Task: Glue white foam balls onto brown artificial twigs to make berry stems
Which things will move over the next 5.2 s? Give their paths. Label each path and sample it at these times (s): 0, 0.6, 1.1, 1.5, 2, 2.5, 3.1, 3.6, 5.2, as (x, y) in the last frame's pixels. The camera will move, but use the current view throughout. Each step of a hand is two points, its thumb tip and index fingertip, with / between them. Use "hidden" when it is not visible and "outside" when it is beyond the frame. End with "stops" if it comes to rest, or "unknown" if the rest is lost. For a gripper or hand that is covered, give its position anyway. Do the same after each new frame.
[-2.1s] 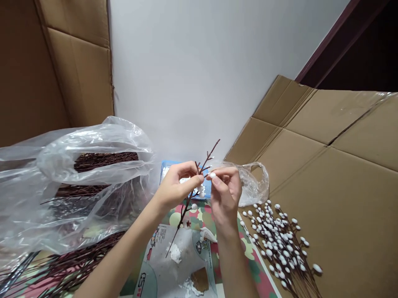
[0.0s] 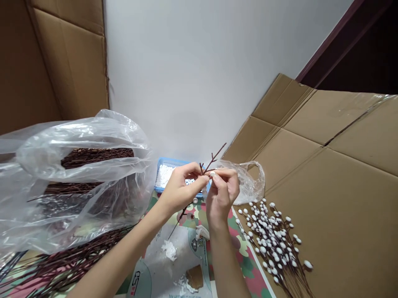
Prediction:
brown artificial twig: (198, 184) (186, 184) (182, 186) (181, 187) (192, 195) (187, 200) (184, 204) (184, 207) (170, 194)
small white foam ball: (212, 174) (198, 166) (194, 162) (194, 161) (205, 169) hidden hidden hidden hidden
large white foam ball: hidden hidden hidden hidden (220, 161) (219, 176) (214, 175) (213, 177) (187, 171)
left hand: (210, 176)/(203, 183) (198, 165)/(193, 169) (193, 161)/(190, 164) (193, 159)/(188, 163) (204, 167)/(199, 172) (209, 176)/(202, 181) (207, 175)/(202, 181) (209, 175)/(206, 180) (187, 159)/(184, 166)
right hand: (214, 174)/(214, 175) (226, 161)/(225, 163) unknown

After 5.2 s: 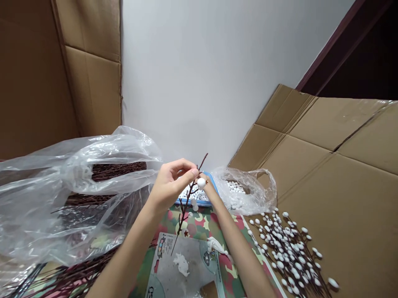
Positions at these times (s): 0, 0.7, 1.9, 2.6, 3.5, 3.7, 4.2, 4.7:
brown artificial twig: (186, 204) (200, 209) (214, 204) (255, 225) (183, 228) (182, 227) (184, 227) (188, 232)
small white foam ball: hidden (209, 197) hidden (271, 196) (189, 204) (188, 202) (189, 205) (194, 209)
large white foam ball: (201, 182) (216, 194) (226, 193) (285, 178) (190, 200) (188, 197) (190, 199) (194, 204)
small white foam ball: hidden (222, 182) (229, 182) (289, 193) hidden hidden hidden (199, 203)
small cardboard glue scraper: (209, 291) (209, 291) (209, 291) hidden (191, 260) (184, 263) (195, 256) (188, 260)
left hand: (200, 170)/(197, 177) (218, 182)/(214, 189) (214, 174)/(217, 179) (221, 278)/outside (171, 261)/(170, 279) (170, 261)/(169, 278) (170, 262)/(169, 280) (170, 267)/(168, 289)
right hand: (197, 169)/(199, 173) (222, 183)/(225, 184) (231, 181)/(234, 182) (267, 174)/(257, 172) (202, 257)/(202, 264) (196, 258)/(195, 266) (205, 259)/(207, 262) (201, 260)/(203, 266)

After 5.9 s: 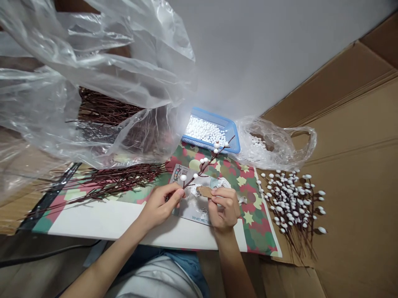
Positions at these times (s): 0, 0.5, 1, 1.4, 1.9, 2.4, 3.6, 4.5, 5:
brown artificial twig: (204, 169) (206, 170) (206, 171) (207, 172) (209, 172) (212, 175) (211, 176) (211, 177) (216, 182)
small white foam ball: (216, 151) (218, 153) (218, 154) (219, 153) (220, 154) (224, 158) (223, 155) (222, 156) (227, 164)
large white foam ball: (216, 146) (219, 148) (220, 149) (221, 148) (223, 150) (229, 154) (227, 151) (226, 152) (230, 159)
small white foam ball: (222, 145) hidden hidden hidden (232, 147) (238, 151) (236, 147) (235, 147) (240, 157)
small cardboard glue scraper: (205, 191) (218, 186) (218, 187) (218, 189) (229, 184) (229, 186) (222, 180) (219, 183) (238, 188)
left hand: (183, 190)/(179, 203) (184, 191)/(180, 204) (185, 191)/(183, 204) (185, 191)/(183, 204) (185, 192)/(183, 206) (186, 195)/(183, 209) (189, 199)/(186, 214) (189, 200)/(187, 215) (191, 205)/(187, 219)
right hand: (215, 195)/(211, 202) (226, 190)/(226, 195) (227, 190)/(226, 195) (227, 192)/(227, 197) (237, 189)/(240, 194) (238, 187)/(242, 192) (224, 186)/(229, 191) (223, 189)/(227, 193) (242, 193)/(247, 200)

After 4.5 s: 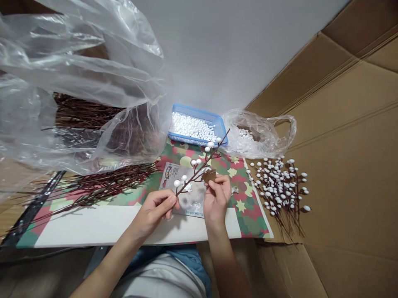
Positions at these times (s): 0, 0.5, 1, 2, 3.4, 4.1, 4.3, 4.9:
brown artificial twig: (199, 171) (204, 175) (205, 177) (207, 182) (208, 182) (208, 182) (209, 181) (206, 183)
small white foam ball: (207, 149) (212, 156) (216, 159) (220, 164) (217, 165) (217, 165) (217, 163) (214, 166)
large white foam ball: (211, 145) (215, 151) (217, 154) (221, 160) (220, 161) (220, 162) (222, 160) (218, 163)
small white foam ball: (218, 140) (224, 149) (226, 153) (230, 159) (229, 158) (228, 158) (229, 154) (225, 159)
small cardboard glue scraper: (209, 176) (225, 178) (224, 182) (225, 187) (239, 179) stops
left hand: (178, 195)/(178, 210) (181, 199)/(179, 214) (183, 200)/(181, 215) (185, 204)/(183, 219) (182, 206)/(179, 222) stops
right hand: (211, 181)/(216, 184) (228, 182)/(232, 187) (227, 185)/(230, 189) (229, 190)/(230, 194) (239, 185)/(247, 188) (237, 184)/(244, 188) (235, 184)/(242, 187) (239, 184)/(243, 188)

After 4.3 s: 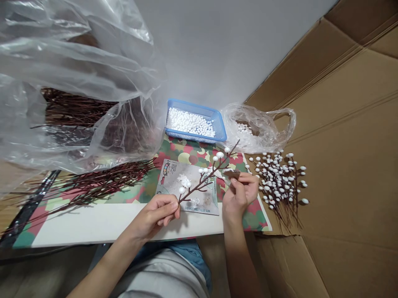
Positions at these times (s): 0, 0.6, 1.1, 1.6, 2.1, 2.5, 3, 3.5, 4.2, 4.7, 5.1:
brown artificial twig: (207, 177) (204, 179) (202, 179) (202, 185) (201, 194) (200, 194) (200, 196) (200, 203) (196, 202) (199, 202) (202, 208)
small white foam ball: (215, 158) (212, 161) (211, 161) (212, 166) (214, 178) (212, 177) (213, 179) (212, 184) (207, 186) (214, 191) (218, 195)
large white foam ball: (220, 155) (215, 158) (214, 158) (216, 162) (218, 173) (217, 172) (218, 174) (217, 180) (213, 182) (219, 182) (222, 187)
small white foam ball: (227, 149) (223, 154) (222, 154) (225, 160) (229, 172) (228, 172) (229, 174) (228, 179) (224, 182) (234, 187) (238, 191)
small cardboard glue scraper: (233, 175) (235, 176) (231, 177) (235, 189) (235, 198) (234, 199) (235, 199) (236, 201) (234, 202) (244, 207) (238, 202)
left hand: (180, 202)/(177, 219) (179, 202)/(176, 218) (177, 201)/(174, 217) (173, 207)/(168, 225) (163, 216)/(157, 234) (159, 215)/(152, 234) (160, 218)/(153, 236) (159, 224)/(150, 243) (153, 221)/(144, 241) (153, 224)/(147, 240) (156, 228)/(149, 245)
right hand: (233, 179)/(240, 182) (237, 179)/(242, 183) (235, 181)/(236, 185) (243, 192)/(243, 201) (245, 200)/(246, 212) (244, 200)/(246, 213) (245, 201)/(247, 214) (245, 202)/(247, 215) (244, 204)/(247, 217) (252, 203)/(258, 210) (239, 202)/(246, 203)

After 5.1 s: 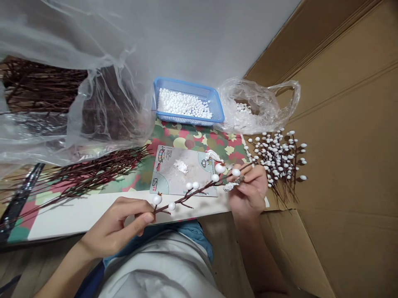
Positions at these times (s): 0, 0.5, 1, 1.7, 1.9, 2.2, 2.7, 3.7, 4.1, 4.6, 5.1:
brown artificial twig: (199, 191) (199, 192) (200, 190) (191, 181) (194, 184) (192, 181) (192, 182) (178, 134) (202, 118) (184, 73) outside
small white foam ball: (215, 178) (213, 174) (211, 172) (203, 164) (206, 166) (202, 164) (201, 165) (173, 91) (203, 63) outside hidden
large white foam ball: (220, 169) (219, 165) (218, 165) (208, 157) (211, 161) (207, 158) (206, 159) (173, 81) (203, 48) outside hidden
small white foam ball: (236, 172) (235, 168) (233, 166) (219, 156) (223, 159) (218, 157) (217, 158) (180, 68) (215, 32) hidden hidden
small cardboard glue scraper: (236, 183) (239, 186) (238, 182) (239, 179) (233, 183) (249, 173) (251, 168) hidden hidden (221, 199) hidden
left hand: (152, 214)/(147, 230) (151, 216)/(148, 235) (151, 216)/(149, 234) (154, 210)/(148, 229) (156, 210)/(151, 229) (154, 210)/(150, 227) (153, 210)/(149, 228) (177, 165)/(183, 171) (192, 150)/(197, 150) (195, 105)/(183, 115) outside/(189, 31)
right hand: (237, 183)/(244, 183) (242, 186)/(248, 188) (241, 185)/(248, 187) (246, 183)/(247, 192) (243, 185)/(244, 194) (253, 178)/(257, 182) (257, 173)/(262, 179) (197, 175)/(194, 180) (187, 173)/(190, 179) (205, 123)/(201, 130) (193, 110)/(196, 105)

